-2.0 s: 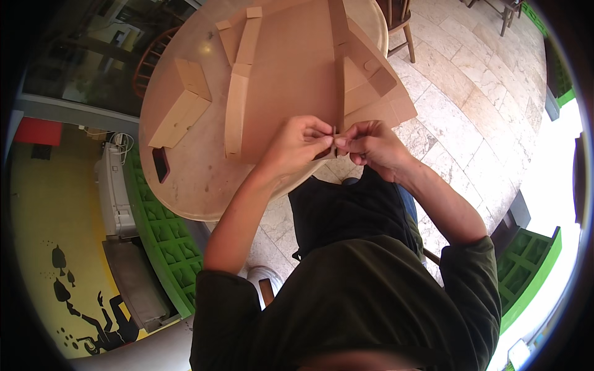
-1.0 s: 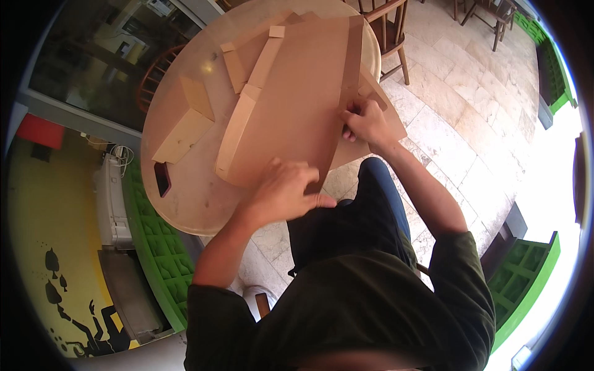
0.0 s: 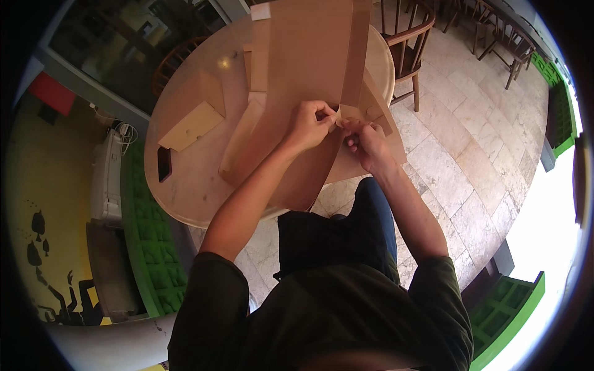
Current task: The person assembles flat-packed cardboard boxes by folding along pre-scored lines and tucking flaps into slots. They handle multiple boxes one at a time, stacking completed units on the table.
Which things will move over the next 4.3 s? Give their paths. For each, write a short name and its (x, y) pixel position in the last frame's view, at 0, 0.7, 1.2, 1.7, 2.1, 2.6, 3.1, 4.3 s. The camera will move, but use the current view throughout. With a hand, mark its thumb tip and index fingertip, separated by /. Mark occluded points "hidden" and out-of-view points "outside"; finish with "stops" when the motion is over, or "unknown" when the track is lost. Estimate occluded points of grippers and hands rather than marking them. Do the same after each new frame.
brown cardboard pizza box: (295, 93) (287, 102) (291, 99) (290, 99) (286, 100) (277, 105) (268, 135) (270, 132)

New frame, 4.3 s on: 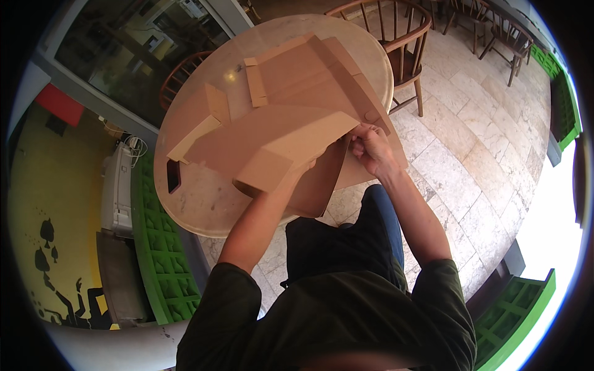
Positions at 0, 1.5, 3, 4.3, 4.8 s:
brown cardboard pizza box: (274, 144) (290, 132) (273, 137) (266, 102) (266, 96)
left hand: (328, 129)/(327, 128) (349, 128)/(347, 122) (251, 119)/(246, 117) (293, 122)/(297, 108) (304, 110)/(304, 88)
right hand: (350, 132)/(353, 130) (352, 130)/(355, 112) (313, 118)/(316, 116) (313, 125)/(311, 120) (324, 121)/(325, 106)

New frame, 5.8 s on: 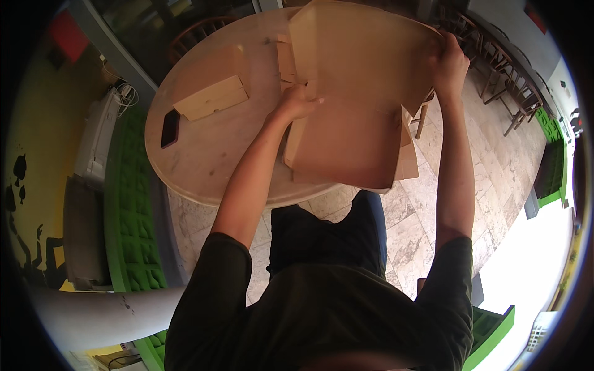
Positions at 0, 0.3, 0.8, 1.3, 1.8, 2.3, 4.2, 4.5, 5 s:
brown cardboard pizza box: (353, 102) (365, 108) (373, 122) (386, 124) (396, 148) (405, 145) (398, 129) (372, 115) (363, 102)
left hand: (317, 98)/(306, 97) (319, 99)/(311, 106) (326, 116)/(328, 122) (328, 133)/(328, 131) (326, 133)/(325, 127) (332, 135)/(330, 131) (346, 127)/(340, 106) (334, 89)/(324, 89) (339, 89)/(334, 93)
right hand: (432, 43)/(442, 28) (363, 90)/(365, 76) (330, 94)/(334, 99) (338, 131)/(334, 128) (348, 139)/(346, 137) (343, 135)/(341, 136) (337, 143)/(340, 134) (369, 96)/(372, 83) (351, 95)/(353, 82)

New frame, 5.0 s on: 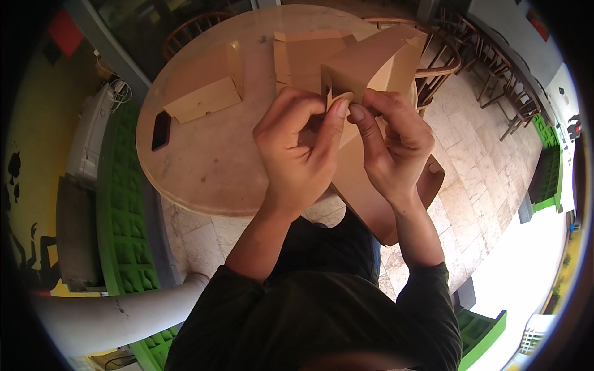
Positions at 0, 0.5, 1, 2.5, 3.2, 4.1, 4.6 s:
brown cardboard pizza box: (367, 121) (370, 123) (372, 125) (356, 130) (365, 145) (359, 150) (347, 144)
left hand: (342, 105)/(335, 110) (344, 102)/(334, 110) (351, 115)/(345, 124) (294, 57)/(280, 33) (291, 141)/(311, 116) (310, 197)/(312, 152) (296, 176)/(293, 160)
right hand: (353, 111)/(358, 97) (352, 115)/(358, 106) (366, 122)/(365, 106) (359, 62)/(365, 48) (432, 146)/(432, 121) (385, 201)/(406, 174) (382, 196)/(387, 164)

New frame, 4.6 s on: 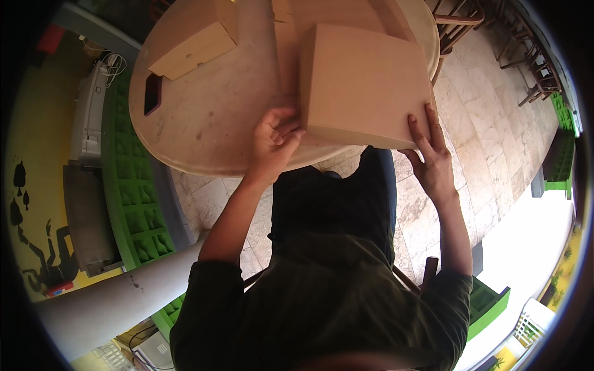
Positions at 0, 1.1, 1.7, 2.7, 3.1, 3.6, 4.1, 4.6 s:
brown cardboard pizza box: (364, 88) (284, 4) (168, 16) (182, 19) stops
flat cardboard box blank: (320, 17) (320, 17) (320, 17) (320, 17) (324, 28) (340, 24) outside outside
left hand: (303, 126)/(299, 107) (212, 65)/(215, 47) (134, 42)/(141, 39) (146, 87)/(143, 78) (245, 84)/(244, 67) (347, 121)/(347, 95) (358, 127)/(350, 100) (358, 94)/(347, 69)
right hand: (403, 151)/(409, 114) (407, 57)/(417, 25) outside (358, 121)/(350, 94) (355, 100)/(355, 94) (362, 75)/(354, 70) unknown

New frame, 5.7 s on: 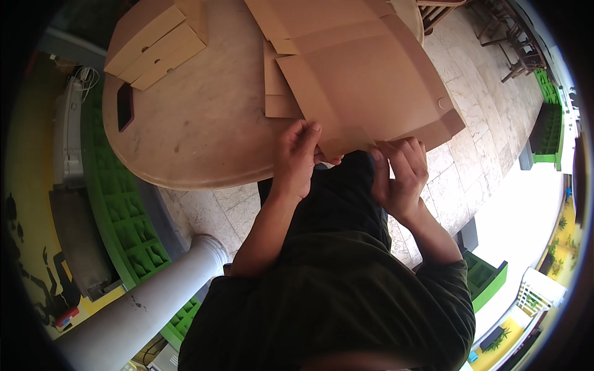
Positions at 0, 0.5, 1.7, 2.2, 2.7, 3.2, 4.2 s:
flat cardboard box blank: (357, 60) (373, 62) (391, 42) (393, 46) (408, 50) (384, 42) (389, 58)
left hand: (318, 124)/(327, 129) (357, 141)/(358, 146) (370, 159)/(368, 142) (363, 153)/(362, 151) (336, 136)/(335, 140) (364, 122)/(349, 128) (346, 118)/(345, 122)
right hand: (373, 153)/(374, 144) (381, 154)/(376, 143) (373, 131)/(371, 138) (368, 136)/(368, 144) (449, 97)/(449, 98) (380, 127)/(381, 133) (357, 134)/(363, 145)

